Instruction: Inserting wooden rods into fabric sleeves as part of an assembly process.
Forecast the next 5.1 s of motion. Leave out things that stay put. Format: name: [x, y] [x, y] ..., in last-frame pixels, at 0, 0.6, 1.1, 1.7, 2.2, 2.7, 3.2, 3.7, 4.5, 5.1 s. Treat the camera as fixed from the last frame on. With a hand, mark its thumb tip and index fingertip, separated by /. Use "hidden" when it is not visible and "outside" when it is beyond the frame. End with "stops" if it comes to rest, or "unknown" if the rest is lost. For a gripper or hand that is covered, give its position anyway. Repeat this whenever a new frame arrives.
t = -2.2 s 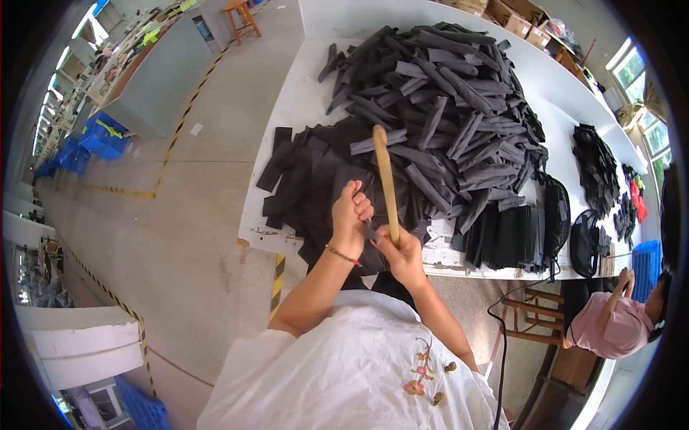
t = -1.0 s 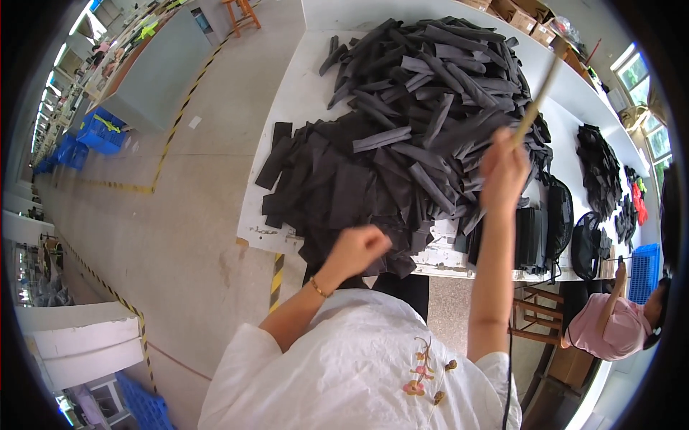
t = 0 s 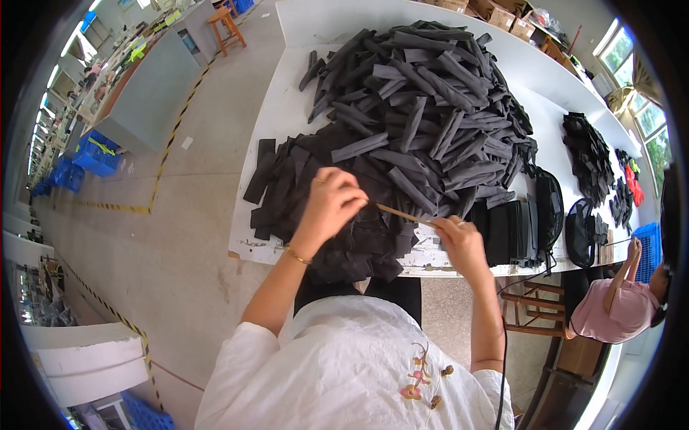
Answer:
wooden rod: [403, 215] [354, 219] [356, 188] [354, 244] [383, 186] [437, 136] [518, 91] [414, 206] [344, 195] [393, 282]
dark gray fabric sleeve: [364, 206] [341, 193] [357, 196] [325, 201] [363, 219] [408, 211] hidden hidden hidden hidden
dark gray fabric sleeve: hidden hidden hidden hidden hidden hidden hidden [351, 195] [346, 202] [379, 274]
left hand: [363, 201]/[362, 196] [341, 182]/[347, 189] [353, 185]/[358, 192] [317, 159]/[319, 175] [316, 170]/[326, 181] [394, 231]/[394, 248] [331, 186]/[326, 186] [347, 188]/[346, 186] [344, 193]/[352, 190] [276, 146]/[292, 143]
right hand: [441, 230]/[439, 222] [369, 252]/[367, 247] [367, 239]/[368, 236] [376, 293]/[379, 290] [374, 233]/[379, 225] [428, 185]/[429, 200] [511, 128]/[517, 131] [460, 228]/[459, 222] [371, 240]/[371, 236] [411, 311]/[412, 312]

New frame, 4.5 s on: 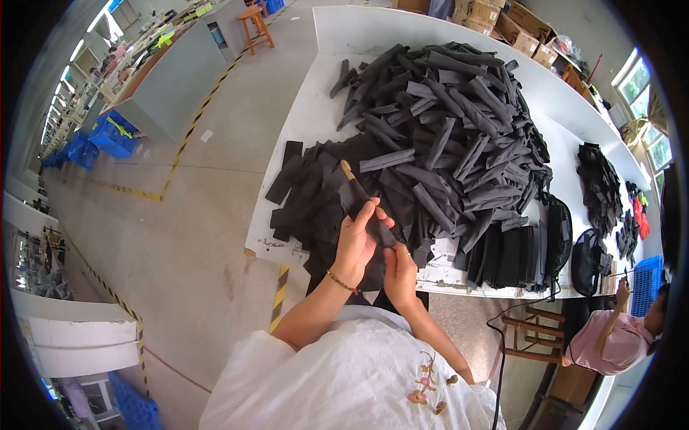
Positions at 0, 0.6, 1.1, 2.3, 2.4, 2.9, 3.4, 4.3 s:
wooden rod: [367, 205] [405, 295] [419, 219] [524, 158] [558, 142] [501, 124] [433, 224] [364, 218]
dark gray fabric sleeve: [370, 212] [392, 285] [396, 203] [439, 219] [469, 179] [526, 108] hidden hidden
dark gray fabric sleeve: hidden hidden hidden hidden hidden hidden [372, 207] [360, 214]
left hand: [369, 203]/[377, 201] [307, 150]/[322, 149] [375, 202]/[377, 193] [421, 258]/[419, 273] [406, 262]/[404, 277] [349, 213]/[338, 213] [367, 203]/[368, 198] [362, 198]/[373, 202]
right hand: [389, 251]/[390, 248] [420, 324]/[420, 326] [424, 261]/[424, 262] [473, 191]/[469, 193] [516, 156]/[508, 159] [502, 167]/[493, 166] [474, 251]/[474, 243] [387, 261]/[387, 256]

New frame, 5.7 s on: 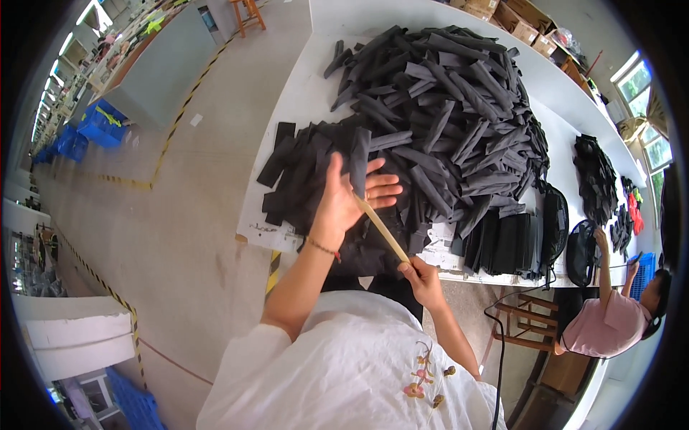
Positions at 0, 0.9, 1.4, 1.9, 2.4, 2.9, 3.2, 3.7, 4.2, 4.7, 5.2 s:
wooden rod: [381, 228] [424, 170] [459, 138] [493, 81] [428, 213] [383, 197] [365, 201] [397, 255] [383, 176] [371, 59] [473, 76]
dark gray fabric sleeve: [360, 161] [368, 208] [413, 221] hidden hidden hidden hidden hidden hidden hidden hidden
dark gray fabric sleeve: hidden hidden hidden hidden [373, 197] [383, 200] [365, 201] [358, 204] [397, 222] [392, 161] hidden
left hand: [345, 152]/[372, 165] [318, 155]/[335, 159] [395, 256]/[392, 255] [346, 193]/[339, 195] [364, 197]/[361, 192] [383, 207]/[354, 169] [360, 186]/[371, 191] [325, 151]/[336, 165] [399, 221]/[401, 218] [381, 204]/[382, 221] [343, 166]/[342, 159]
right hand: [401, 266]/[402, 270] [403, 226]/[400, 233] [438, 180]/[432, 199] [492, 120]/[485, 118] [474, 238]/[472, 230] [404, 237]/[401, 230] [386, 246]/[382, 243] [412, 290]/[414, 289] [404, 213]/[405, 214] [408, 111]/[415, 123] [471, 119]/[468, 121]

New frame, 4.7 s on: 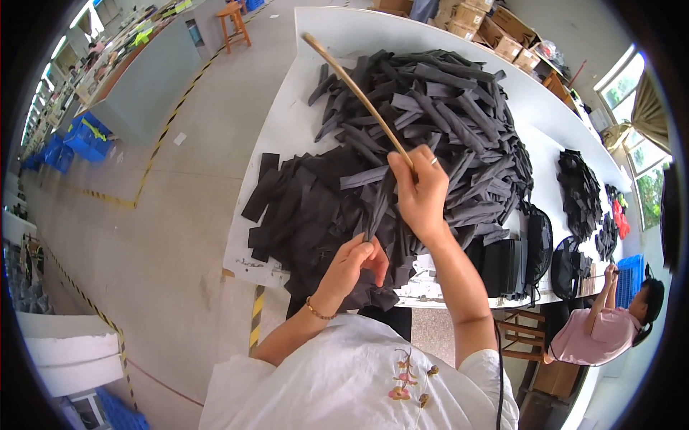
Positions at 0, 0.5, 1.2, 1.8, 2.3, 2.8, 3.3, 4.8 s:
wooden rod: [363, 99] [462, 110] [400, 240] [356, 213] [353, 265] [378, 254] [367, 322] [460, 179]
dark gray fabric sleeve: hidden hidden [347, 215] [354, 217] [334, 222] [352, 222] [342, 215] hidden
left hand: [369, 245]/[370, 260] [329, 201]/[329, 194] [345, 211]/[343, 207] [359, 232]/[337, 208] [330, 205]/[338, 214] [305, 194]/[334, 205] [328, 168]/[335, 175] [372, 228]/[373, 223]
right hand: [398, 155]/[405, 166] [459, 154]/[455, 155] [431, 266]/[432, 258] [380, 258]/[374, 249] [373, 305]/[370, 304] [399, 293]/[394, 296] [399, 338]/[396, 341] [474, 227]/[470, 218]

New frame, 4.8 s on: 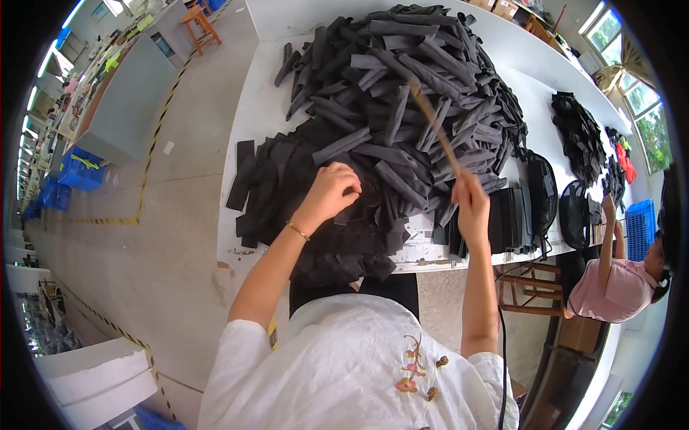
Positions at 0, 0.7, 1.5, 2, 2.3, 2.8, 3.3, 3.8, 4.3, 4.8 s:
wooden rod: [438, 130] [396, 218] [360, 271] [392, 175] [384, 157] [525, 36] [395, 201] [381, 221] [367, 241] [361, 207]
dark gray fabric sleeve: [347, 209] [389, 218] [316, 225] [354, 225] [377, 225] [460, 25] hidden hidden hidden hidden
dark gray fabric sleeve: hidden hidden hidden hidden hidden hidden [312, 196] [319, 196] [324, 197] [337, 153]
left hand: [355, 196]/[355, 191] [380, 217]/[381, 211] [288, 173]/[299, 172] [317, 179]/[328, 180] [380, 235]/[381, 229] [341, 211]/[334, 222] [315, 191]/[315, 194] [310, 184]/[305, 196] [315, 186]/[308, 196] [345, 225]/[347, 218]
right hand: [462, 180]/[457, 171] [422, 240]/[420, 226] [391, 298]/[388, 299] [371, 225]/[371, 222] [387, 206]/[385, 213] [501, 57]/[493, 58] [414, 249]/[407, 249] unknown

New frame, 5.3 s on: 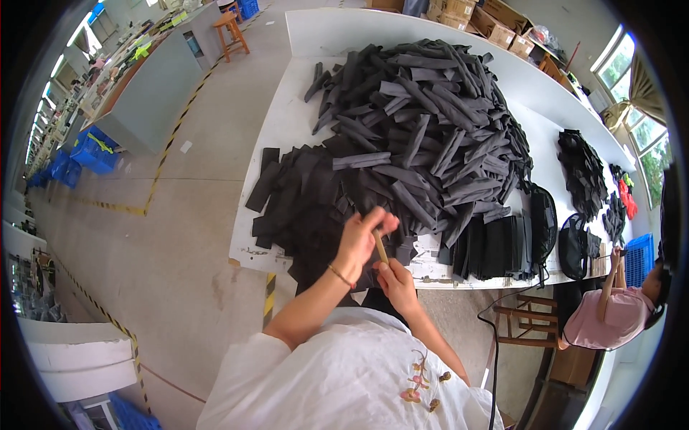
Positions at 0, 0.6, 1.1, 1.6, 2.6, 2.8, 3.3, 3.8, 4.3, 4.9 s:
wooden rod: [377, 235] [369, 241] [372, 274] [367, 242] [550, 75] [453, 122] [419, 229] [411, 256] [425, 256] [421, 262]
dark gray fabric sleeve: [365, 202] [362, 214] [348, 204] [336, 209] [500, 88] hidden hidden hidden hidden hidden
left hand: [379, 213]/[385, 216] [378, 224]/[379, 230] [338, 191]/[345, 198] [312, 186]/[324, 189] [349, 226]/[347, 229] [299, 178]/[290, 180] [374, 219]/[375, 217] [377, 208]/[381, 203] [383, 209]/[381, 204] [367, 217]/[363, 214]
right hand: [382, 263]/[375, 270] [375, 272]/[372, 282] [393, 322]/[395, 325] [381, 290]/[386, 282] [524, 105]/[516, 121] [458, 164]/[449, 169] [425, 267]/[424, 270] [429, 296]/[426, 298] [434, 299]/[433, 300] [438, 302]/[437, 300]

